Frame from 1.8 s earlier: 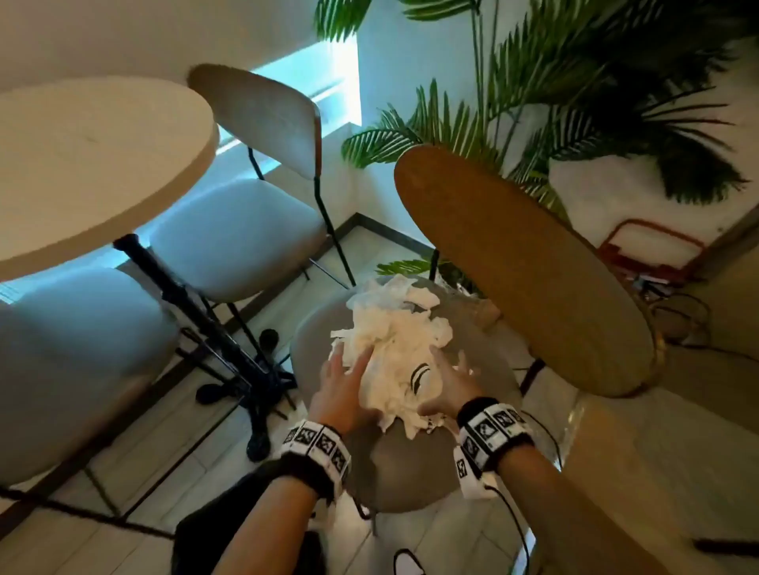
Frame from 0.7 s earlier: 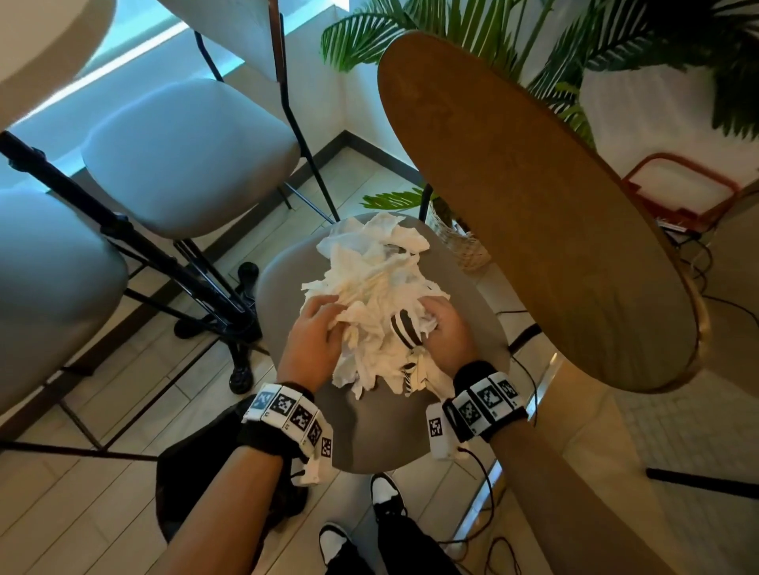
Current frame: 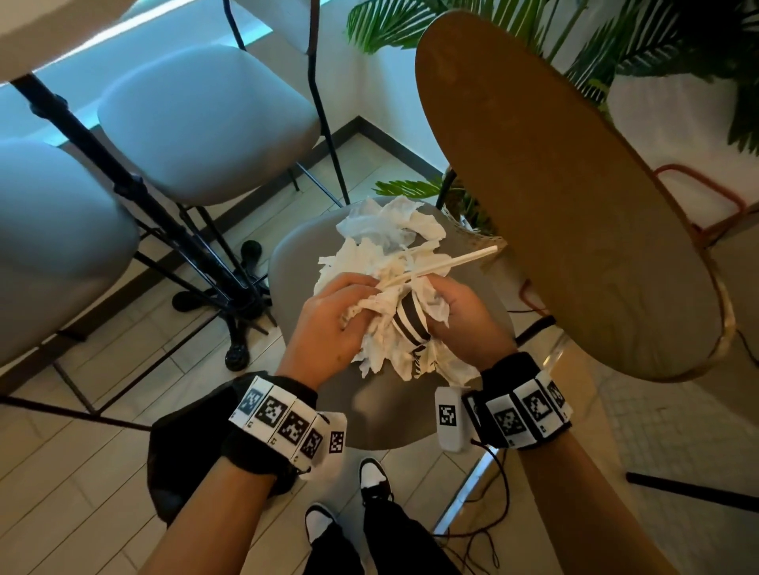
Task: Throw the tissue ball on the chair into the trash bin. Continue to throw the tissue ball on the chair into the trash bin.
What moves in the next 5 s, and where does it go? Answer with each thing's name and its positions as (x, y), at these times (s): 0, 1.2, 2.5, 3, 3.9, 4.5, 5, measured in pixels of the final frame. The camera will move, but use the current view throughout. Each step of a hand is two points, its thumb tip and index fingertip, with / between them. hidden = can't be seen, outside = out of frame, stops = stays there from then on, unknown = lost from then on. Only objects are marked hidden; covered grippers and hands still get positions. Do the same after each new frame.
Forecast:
tissue wad with striped paper and straw: (397, 306) (221, 459) hidden hidden hidden hidden hidden
crumpled white tissue wad: hidden hidden (402, 334) (396, 342) (260, 370) (205, 461) (224, 448)
left hand: (376, 309)/(385, 294) (217, 471)/(215, 461) (401, 366)/(396, 301) (390, 354)/(391, 328) (255, 392)/(250, 366) (211, 478)/(213, 468) (212, 496)/(205, 473)
right hand: (409, 311)/(402, 293) (230, 455)/(229, 453) (405, 374)/(435, 306) (395, 364)/(400, 334) (255, 410)/(257, 353) (211, 483)/(213, 465) (215, 491)/(208, 481)

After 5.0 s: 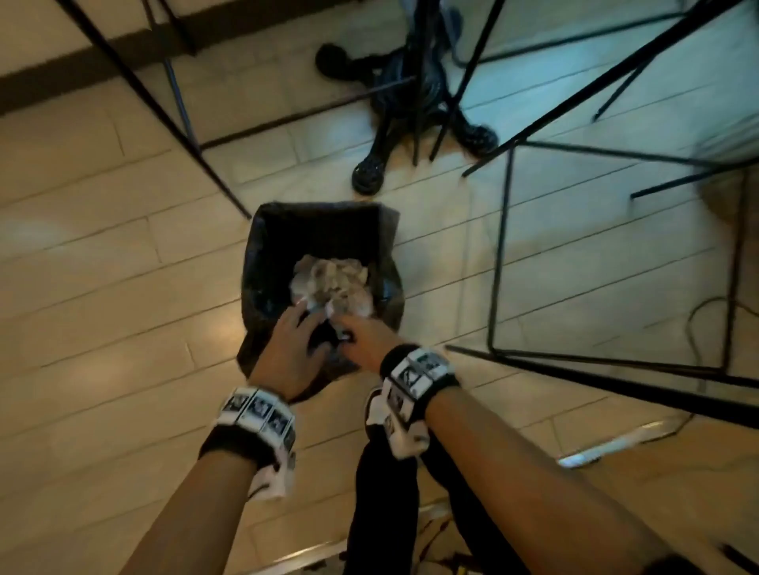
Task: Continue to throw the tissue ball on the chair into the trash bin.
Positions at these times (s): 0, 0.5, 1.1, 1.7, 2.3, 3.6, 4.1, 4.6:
crumpled white tissue wad: outside outside outside outside outside (302, 330) (322, 314) hidden
left hand: (327, 345)/(324, 309) outside outside outside outside (286, 369)/(299, 352) (320, 350)/(303, 300) outside
right hand: (340, 346)/(329, 324) outside outside outside outside (293, 344)/(293, 339) (343, 332)/(333, 301) unknown

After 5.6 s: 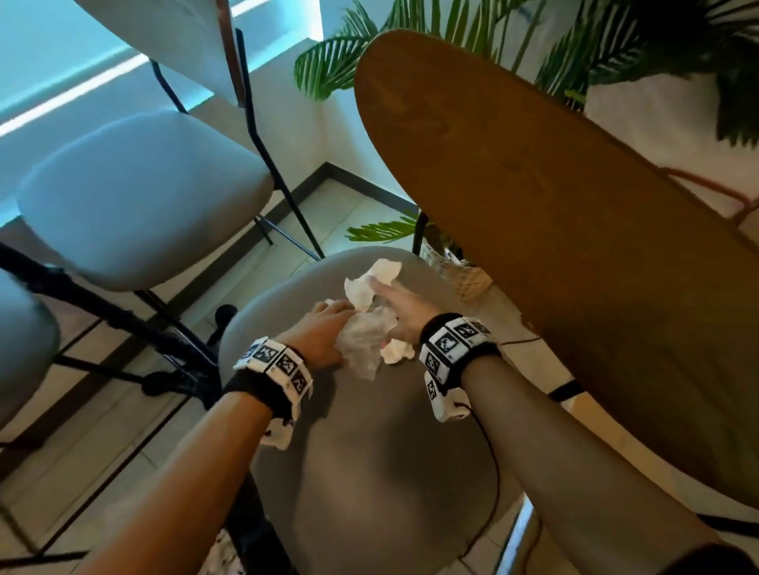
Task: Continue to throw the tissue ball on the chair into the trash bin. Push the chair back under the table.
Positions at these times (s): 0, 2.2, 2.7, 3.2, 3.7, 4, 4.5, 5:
translucent plastic and tissue wad: (371, 320) outside stops
gray chair with wooden backrest: (415, 385) (415, 385) (415, 385) (415, 385) (415, 385) (415, 385) (396, 375) (380, 422)

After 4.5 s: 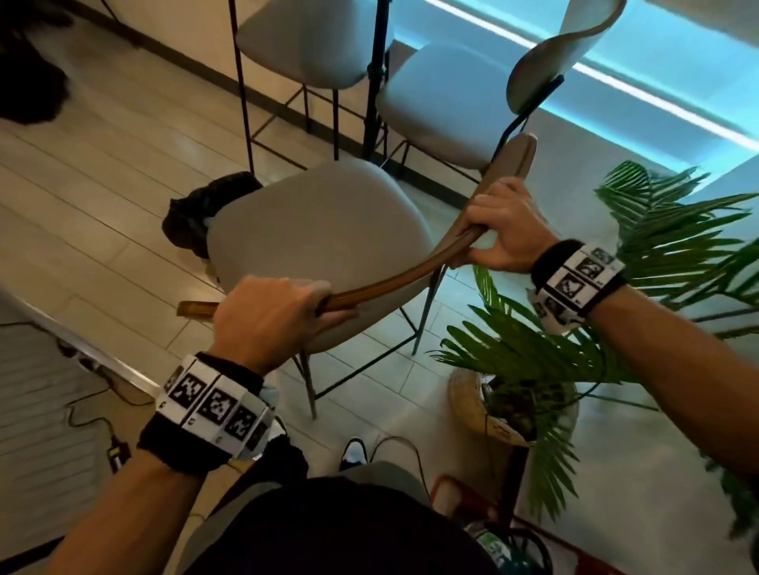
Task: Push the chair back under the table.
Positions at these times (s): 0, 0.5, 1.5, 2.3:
gray chair with wooden backrest: (334, 255) (306, 255) (289, 162) (294, 124)
left hand: (359, 312)/(322, 314) (141, 252)/(140, 227) (126, 56)/(128, 43) (103, 18)/outside
right hand: (447, 257)/(461, 238) (265, 280)/(319, 291) (199, 99)/(239, 117) (178, 42)/(232, 55)

